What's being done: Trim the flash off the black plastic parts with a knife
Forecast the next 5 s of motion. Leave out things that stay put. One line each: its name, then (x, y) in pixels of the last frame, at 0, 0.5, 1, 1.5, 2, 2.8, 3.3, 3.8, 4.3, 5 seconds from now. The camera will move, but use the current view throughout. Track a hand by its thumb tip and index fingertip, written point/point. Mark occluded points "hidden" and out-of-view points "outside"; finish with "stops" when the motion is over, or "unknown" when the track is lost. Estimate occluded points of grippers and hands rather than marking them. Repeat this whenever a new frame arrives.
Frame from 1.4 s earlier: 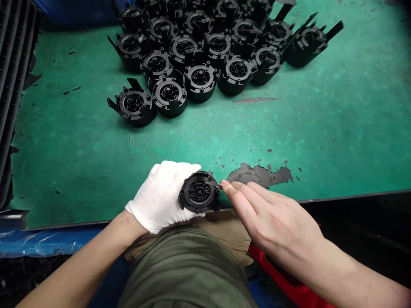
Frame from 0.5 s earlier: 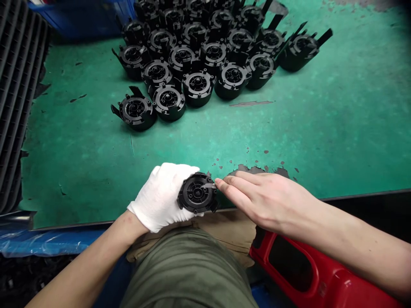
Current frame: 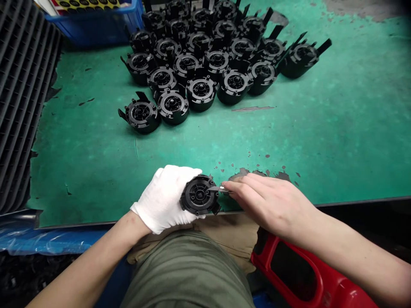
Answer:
black round plastic part: (200, 195) (201, 189) (200, 184) (200, 184) (190, 175) (197, 184) stops
metal utility knife: (222, 189) (227, 180) (238, 172) (235, 173) (246, 180) (218, 182) (216, 180) stops
left hand: (210, 209)/(201, 187) (210, 211)/(201, 169) (194, 198)/(193, 161) (194, 198)/(195, 165) (201, 205)/(184, 189) (209, 206)/(197, 181) (207, 205)/(196, 179) (206, 203)/(196, 180) (207, 204)/(198, 178) (205, 201)/(199, 176)
right hand: (238, 191)/(227, 185) (238, 188)/(229, 178) (240, 180)/(232, 167) (235, 180)/(227, 169) (246, 188)/(238, 175) (231, 196)/(222, 178) (236, 195)/(224, 176) stops

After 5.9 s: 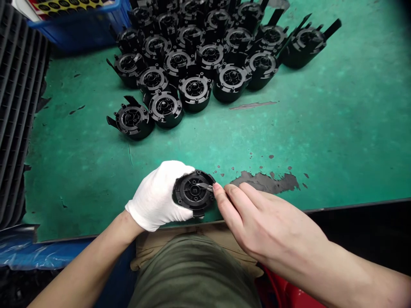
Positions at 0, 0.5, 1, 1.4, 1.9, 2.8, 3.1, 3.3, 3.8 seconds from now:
black round plastic part: (195, 191) (199, 187) (203, 182) (261, 146) hidden (174, 191) (175, 192) (175, 193) (175, 201)
metal utility knife: (211, 187) (239, 190) (225, 199) (298, 177) (383, 218) (256, 192) (254, 192) (252, 193) (241, 200)
left hand: (203, 206)/(194, 187) (203, 207)/(192, 173) (191, 204)/(182, 165) (182, 180)/(182, 164) (184, 180)/(183, 166) (150, 168)/(186, 165) (159, 173)/(191, 173) (156, 175)/(190, 175) (152, 179)/(188, 183)
right hand: (233, 204)/(216, 183) (239, 200)/(233, 180) (223, 202)/(218, 204) (306, 143)/(304, 165) outside/(383, 161) (238, 196)/(228, 191) (237, 194)/(227, 185) (237, 195)/(226, 184) (226, 205)/(216, 193)

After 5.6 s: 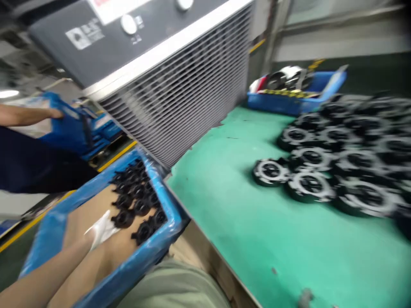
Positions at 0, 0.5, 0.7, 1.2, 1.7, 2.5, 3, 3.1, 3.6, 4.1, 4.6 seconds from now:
black round plastic part: outside outside outside outside (320, 306) (297, 261) stops
metal utility knife: hidden hidden hidden hidden outside outside (338, 294) (339, 295) (334, 290) (330, 288) (358, 289)

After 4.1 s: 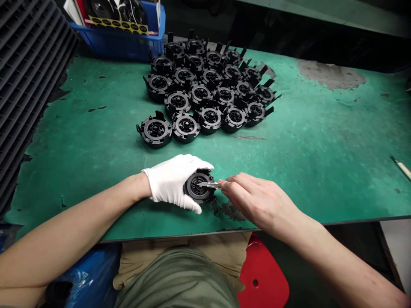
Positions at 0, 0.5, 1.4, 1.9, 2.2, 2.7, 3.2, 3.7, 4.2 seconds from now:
metal utility knife: (217, 186) (225, 175) (218, 179) (218, 180) (219, 182) (219, 185) (219, 189) (223, 187) (218, 183)
left hand: (200, 215)/(212, 168) (200, 209)/(215, 166) (197, 205)/(214, 167) stops
right hand: (227, 190)/(224, 188) (231, 181)/(226, 178) (225, 179)/(220, 176) (229, 180)/(220, 178) (232, 182)/(222, 179) (231, 189)/(223, 182) (230, 195)/(223, 188) (231, 194)/(225, 186) (232, 184)/(221, 180)

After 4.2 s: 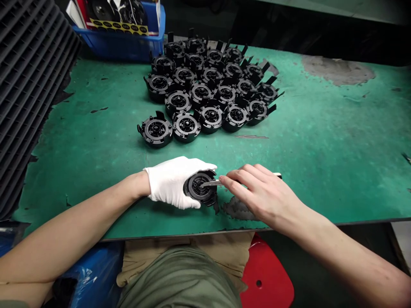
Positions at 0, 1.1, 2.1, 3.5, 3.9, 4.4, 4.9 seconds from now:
metal utility knife: (218, 182) (230, 192) (225, 199) (223, 198) (226, 197) (219, 191) (226, 184)
left hand: (198, 204)/(215, 169) (207, 199)/(215, 162) (211, 217)/(191, 187) (210, 215)/(193, 183) (211, 215)/(194, 183) (209, 215)/(193, 184) (208, 213)/(198, 181)
right hand: (233, 184)/(221, 180) (232, 201)/(230, 193) (230, 209)/(225, 199) (229, 209)/(224, 200) (232, 207)/(226, 197) (218, 193)/(213, 187) (224, 185)/(223, 186)

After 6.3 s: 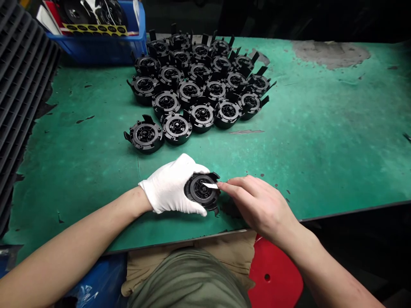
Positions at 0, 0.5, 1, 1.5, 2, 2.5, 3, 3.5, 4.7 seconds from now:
metal utility knife: (216, 187) (224, 195) (216, 196) (216, 196) (216, 195) (222, 198) (217, 196) (222, 198) (232, 198)
left hand: (207, 219)/(209, 174) (207, 220)/(208, 174) (207, 221)/(207, 174) (207, 220)/(207, 174) (207, 220)/(208, 174) (209, 221)/(207, 177) (208, 220)/(208, 177) (209, 221)/(208, 179) (204, 215)/(194, 199)
right hand: (235, 193)/(220, 185) (236, 207)/(223, 189) (233, 213)/(218, 194) (233, 211)/(218, 193) (233, 211)/(217, 194) (230, 204)/(216, 193) (232, 213)/(216, 194) (229, 203)/(217, 193) (237, 202)/(226, 191)

